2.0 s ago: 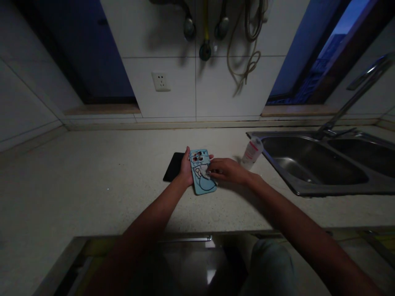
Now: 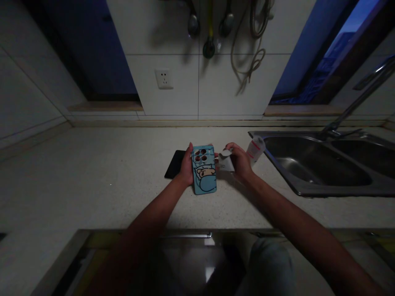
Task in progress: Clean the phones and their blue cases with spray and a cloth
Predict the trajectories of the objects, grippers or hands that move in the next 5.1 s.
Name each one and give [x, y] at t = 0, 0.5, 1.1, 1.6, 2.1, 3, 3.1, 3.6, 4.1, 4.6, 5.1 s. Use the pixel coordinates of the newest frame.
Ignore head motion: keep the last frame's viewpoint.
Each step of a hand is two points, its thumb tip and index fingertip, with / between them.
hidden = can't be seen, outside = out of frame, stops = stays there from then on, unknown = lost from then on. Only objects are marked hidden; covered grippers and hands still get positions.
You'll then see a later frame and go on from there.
blue cartoon phone case: [204, 169] [211, 169] [221, 171] [222, 174] [223, 161] stops
black smartphone: [175, 164] [175, 164] [184, 157] [181, 165] [191, 159] [211, 175] [210, 176] [205, 168] [209, 174] [205, 165] [207, 170]
small white cloth: [225, 161] [225, 180] hidden hidden hidden [210, 152] [205, 155] [201, 163] [213, 149] [198, 179] [205, 159]
left hand: [192, 143]/[211, 146] [210, 153]/[199, 147] [191, 159]/[185, 153] [191, 161]/[179, 155] [185, 144]/[194, 149] [197, 150]/[216, 156] [195, 150]/[214, 155] [191, 149]/[213, 154] [196, 149]/[218, 156] [190, 149]/[212, 154] [193, 148]/[212, 155]
right hand: [227, 149]/[227, 150] [207, 162]/[208, 161] [224, 161]/[226, 163] [218, 162]/[218, 161] [214, 164]/[212, 164] [209, 165]/[203, 154] [203, 174]/[196, 164] [204, 178]/[198, 176] [208, 166]/[204, 152] [200, 192]/[200, 192] [203, 174]/[199, 173]

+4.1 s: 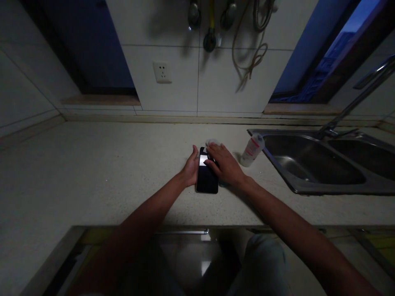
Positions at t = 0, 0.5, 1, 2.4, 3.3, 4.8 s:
black smartphone: [207, 171] [203, 162] [205, 167] [202, 161] [205, 170] [196, 156]
small white cloth: [212, 146] [196, 176] [203, 156] [201, 170] [212, 145] hidden
left hand: [195, 146]/[217, 153] [189, 145]/[210, 151] [191, 144]/[211, 152] [191, 144]/[209, 150] [196, 145]/[210, 146] [181, 145]/[196, 144]
right hand: [206, 163]/[202, 149] [198, 189]/[198, 189] [201, 171]/[197, 170] [198, 190]/[198, 191] [200, 161]/[193, 151] [195, 183]/[186, 180]

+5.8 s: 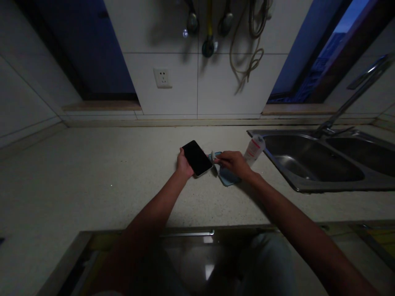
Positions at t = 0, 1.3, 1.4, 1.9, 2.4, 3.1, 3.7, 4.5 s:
black smartphone: [197, 159] [203, 166] [202, 166] [202, 164] [204, 167] [204, 167] stops
small white cloth: [214, 157] hidden hidden [213, 158] [220, 155] [230, 151] [229, 165] [229, 182]
left hand: [182, 148]/[198, 146] [195, 150]/[208, 153] [195, 150]/[208, 153] [191, 148]/[205, 150] [193, 151]/[204, 151] [200, 155]/[204, 155] [201, 155]/[205, 156] [201, 159]/[199, 156]
right hand: [214, 161]/[214, 165] [208, 163]/[205, 167] [208, 164]/[206, 168] [214, 158]/[215, 159] unknown

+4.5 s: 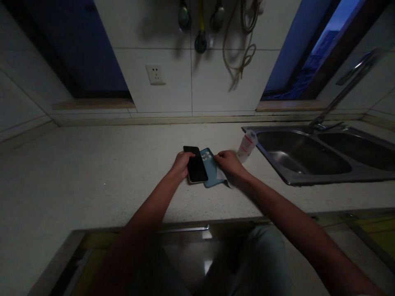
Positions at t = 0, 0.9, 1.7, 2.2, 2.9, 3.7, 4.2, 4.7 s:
blue cartoon phone case: [211, 168] [205, 164] [205, 164] [203, 166] [198, 164] [192, 156] [195, 156] hidden
black smartphone: [196, 164] [195, 164] [195, 164] [194, 165] [196, 163] [191, 155] [194, 155] hidden
small white cloth: [223, 178] [215, 181] hidden hidden hidden hidden hidden [214, 172]
left hand: [195, 155]/[194, 153] [196, 151]/[193, 149] [196, 151]/[192, 150] [189, 146]/[189, 152] [190, 140]/[191, 148] [174, 142]/[178, 143] [178, 142]/[182, 142] unknown
right hand: [214, 157]/[215, 164] [209, 170]/[211, 170] [205, 165]/[204, 162] [200, 169]/[203, 171] [199, 172]/[200, 166] [198, 174]/[200, 162] [198, 174]/[199, 163] [214, 168]/[210, 161]

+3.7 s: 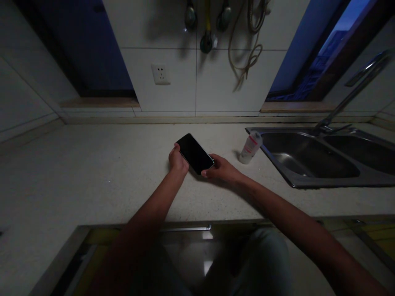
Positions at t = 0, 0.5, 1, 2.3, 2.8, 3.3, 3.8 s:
blue cartoon phone case: [196, 156] [198, 157] hidden [204, 170] stops
black smartphone: [195, 155] [197, 155] hidden [203, 169] stops
small white cloth: hidden hidden [219, 173] [231, 158] stops
right hand: [202, 174]/[203, 163] [201, 175]/[202, 164] [217, 169]/[213, 162] [210, 169]/[204, 168] [213, 157]/[214, 166] [208, 168]/[216, 177] [207, 165]/[214, 175]

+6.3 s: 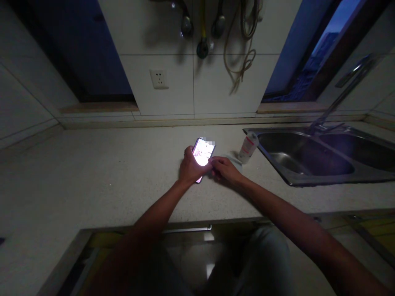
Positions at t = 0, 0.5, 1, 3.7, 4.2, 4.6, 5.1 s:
right hand: [208, 160]/[210, 168] [208, 159]/[211, 168] [208, 158]/[211, 167] [203, 169]/[196, 166] [205, 169]/[203, 167] [206, 169]/[202, 164] [205, 172]/[199, 164]

